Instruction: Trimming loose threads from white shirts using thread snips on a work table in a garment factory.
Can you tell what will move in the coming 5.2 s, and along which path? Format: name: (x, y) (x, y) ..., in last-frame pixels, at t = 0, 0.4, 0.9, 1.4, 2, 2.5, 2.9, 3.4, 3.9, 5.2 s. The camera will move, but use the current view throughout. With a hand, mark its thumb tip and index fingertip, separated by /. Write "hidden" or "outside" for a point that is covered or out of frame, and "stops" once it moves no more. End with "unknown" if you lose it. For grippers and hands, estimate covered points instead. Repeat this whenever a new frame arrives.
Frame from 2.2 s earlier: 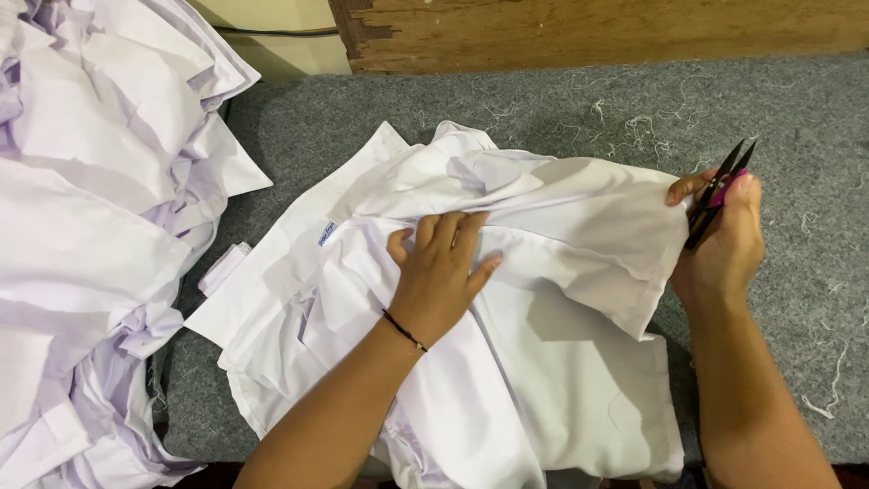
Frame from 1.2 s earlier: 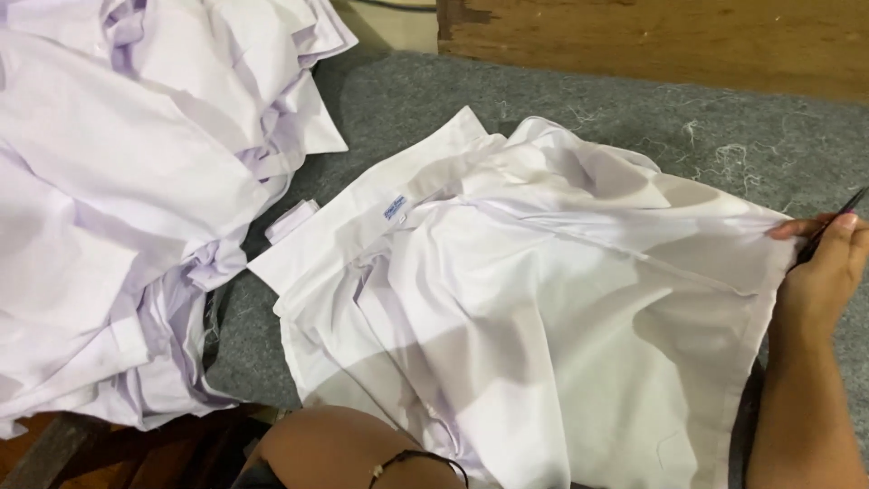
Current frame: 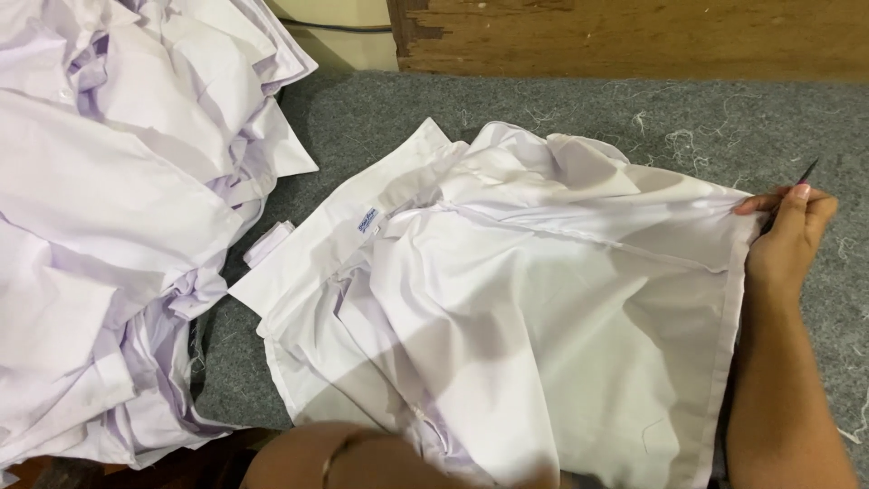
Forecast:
white collared shirt: (486, 296) (491, 314) (506, 310) (511, 300) (510, 298) (510, 295) (511, 290) (506, 289) (507, 291) (514, 295)
black and pink thread snips: (796, 187) (839, 193) (582, 205) (586, 215) (588, 212) (587, 211) (580, 215) (579, 218) (639, 220) (581, 227)
left hand: (563, 291)/(576, 272) (527, 253)/(526, 232) (525, 251)/(518, 251) (528, 261)/(538, 238) (530, 247)/(530, 251) (510, 212)/(511, 217) (465, 178)/(473, 181) (419, 171)/(416, 135) (465, 231)/(460, 213) (479, 270)/(463, 221)
right hand: (805, 189)/(784, 197) (846, 191)/(831, 200) (584, 200)/(571, 204) (591, 219)/(580, 214) (594, 213)/(582, 213) (594, 214)/(584, 214) (586, 216)/(571, 217) (585, 217)/(574, 218) (640, 216)/(637, 231) (576, 231)/(581, 227)

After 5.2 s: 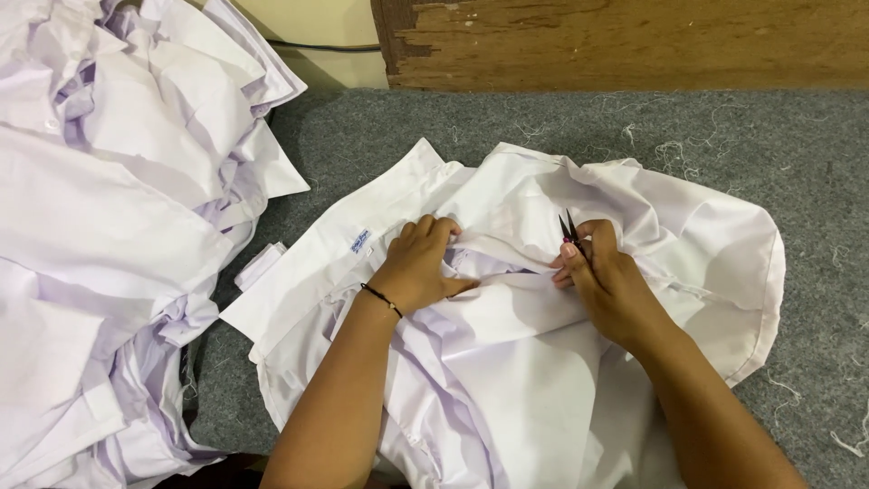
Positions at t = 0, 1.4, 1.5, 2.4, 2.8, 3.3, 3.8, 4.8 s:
black and pink thread snips: (574, 240) (581, 236) (578, 236) (575, 242) (582, 249) (571, 265) (577, 263) (569, 274)
left hand: (473, 285)/(456, 236) (498, 243)/(497, 222) (476, 247)/(492, 221) (505, 254)/(509, 242) (517, 243)/(518, 240) (520, 242)/(516, 246) (517, 250)/(523, 262) (525, 255)/(525, 266)
right hand: (569, 245)/(575, 240) (578, 239)/(576, 235) (574, 240)/(574, 236) (571, 242)/(568, 231) (584, 252)/(572, 246) (568, 267)/(563, 247) (565, 269)/(559, 240) (557, 279)/(552, 254)

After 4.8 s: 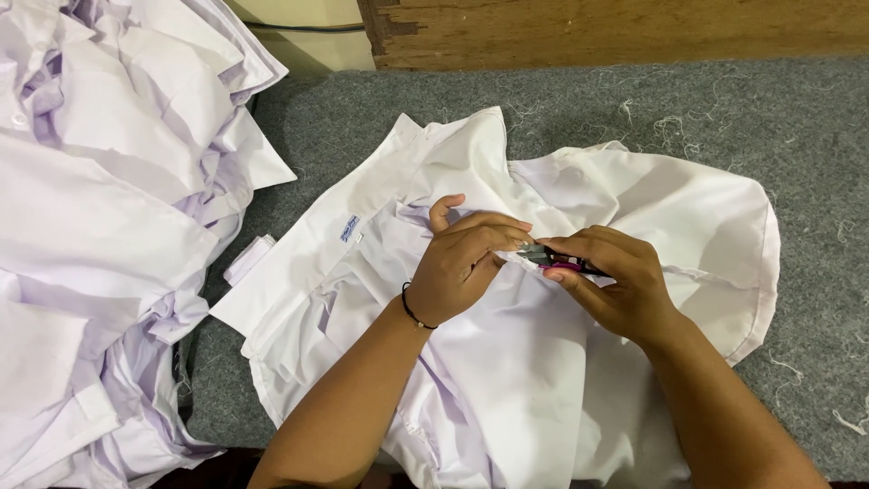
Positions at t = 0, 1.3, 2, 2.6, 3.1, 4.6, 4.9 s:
black and pink thread snips: (561, 261) (582, 249) (618, 221) (704, 179) (702, 180) (635, 227) (581, 236)
left hand: (515, 243)/(515, 253) (516, 251)/(511, 244) (523, 251)/(506, 225) (458, 262)/(464, 198) (464, 242)/(461, 197) (479, 273)/(502, 273) (478, 270)/(490, 232)
right hand: (549, 266)/(543, 241) (570, 252)/(561, 227) (632, 210)/(625, 200) (713, 170)/(719, 171) (706, 168)/(713, 172) (632, 233)/(635, 212) (578, 240)/(584, 232)

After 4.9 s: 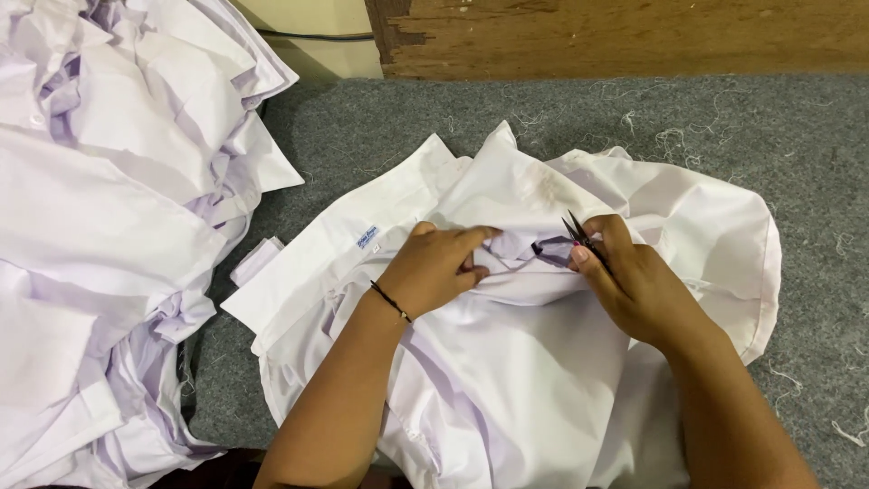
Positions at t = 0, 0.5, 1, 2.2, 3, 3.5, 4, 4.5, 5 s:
black and pink thread snips: (584, 242) (579, 247) (588, 232) (596, 252) (577, 262) stops
left hand: (482, 274)/(494, 237) (483, 270)/(497, 227) (512, 281)/(521, 284) (533, 247)/(540, 243) (537, 255)/(545, 248) stops
right hand: (581, 246)/(587, 239) (579, 259)/(583, 263) (586, 244)/(589, 237) (577, 254)/(571, 226) (565, 264)/(552, 237) stops

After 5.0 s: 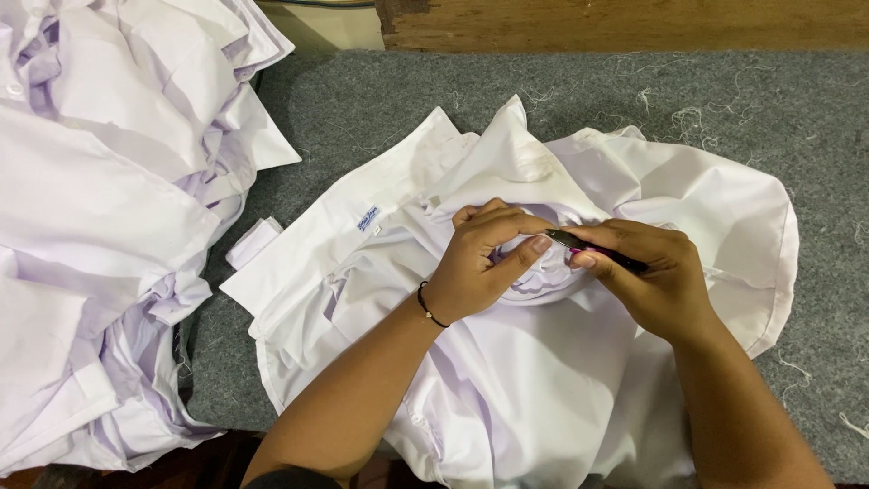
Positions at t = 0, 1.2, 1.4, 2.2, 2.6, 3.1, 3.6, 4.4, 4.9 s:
white collared shirt: (516, 289) (518, 288) (518, 288) (523, 291) (532, 292) (527, 291) (519, 278) (525, 281) (545, 301)
black and pink thread snips: (589, 249) (641, 199) (641, 199) (711, 175) (841, 147) (827, 147) (670, 203) (637, 220) (751, 183)
left hand: (545, 240)/(556, 232) (422, 153)/(427, 165) (406, 147)/(415, 153) (520, 250)/(529, 215) (416, 177)/(426, 163) (423, 201)/(381, 148) (335, 169)/(310, 124) (353, 156)/(353, 160) (393, 168)/(389, 155)
right hand: (574, 249)/(564, 225) (650, 204)/(634, 193) (648, 202)/(635, 197) (722, 169)/(710, 168) (848, 152)/(834, 158) (834, 150)/(827, 156) (673, 198)/(675, 188) (644, 227)/(639, 196) (776, 174)/(776, 166)

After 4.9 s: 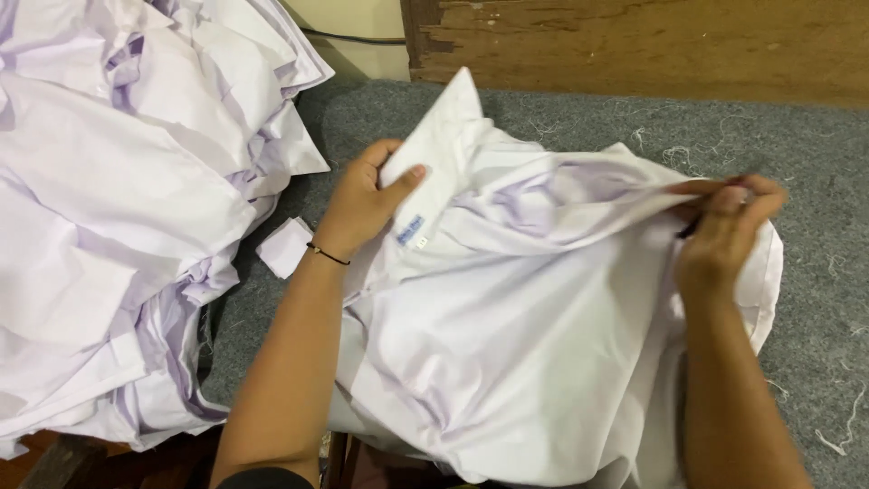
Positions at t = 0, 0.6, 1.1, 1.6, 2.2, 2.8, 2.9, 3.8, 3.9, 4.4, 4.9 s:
white collared shirt: (543, 292) (551, 305) (563, 303) (566, 297) (567, 293) (574, 281) (573, 280) (560, 277) (551, 269) (533, 272) (543, 223)
black and pink thread snips: (720, 201) (835, 195) outside (592, 218) (577, 228) (585, 230) (606, 220) (582, 231) (576, 227) (569, 253) (536, 334)
left hand: (421, 169)/(417, 160) (393, 252)/(406, 228) (415, 170)/(424, 176) (469, 218)/(459, 166) (464, 205)/(462, 184) (489, 236)/(478, 193) (485, 231)/(472, 191) (438, 195)/(430, 178) (414, 178)/(404, 162) (434, 226)/(451, 189) (480, 292)/(485, 291)
right hand: (738, 193)/(740, 188) (840, 193)/(831, 189) outside/(816, 196) (607, 203)/(590, 195) (598, 210)/(576, 206) (606, 211)/(580, 205) (634, 201)/(599, 195) (594, 217)/(569, 214) (572, 236)/(556, 230) (548, 259)/(562, 264) (489, 350)/(526, 332)

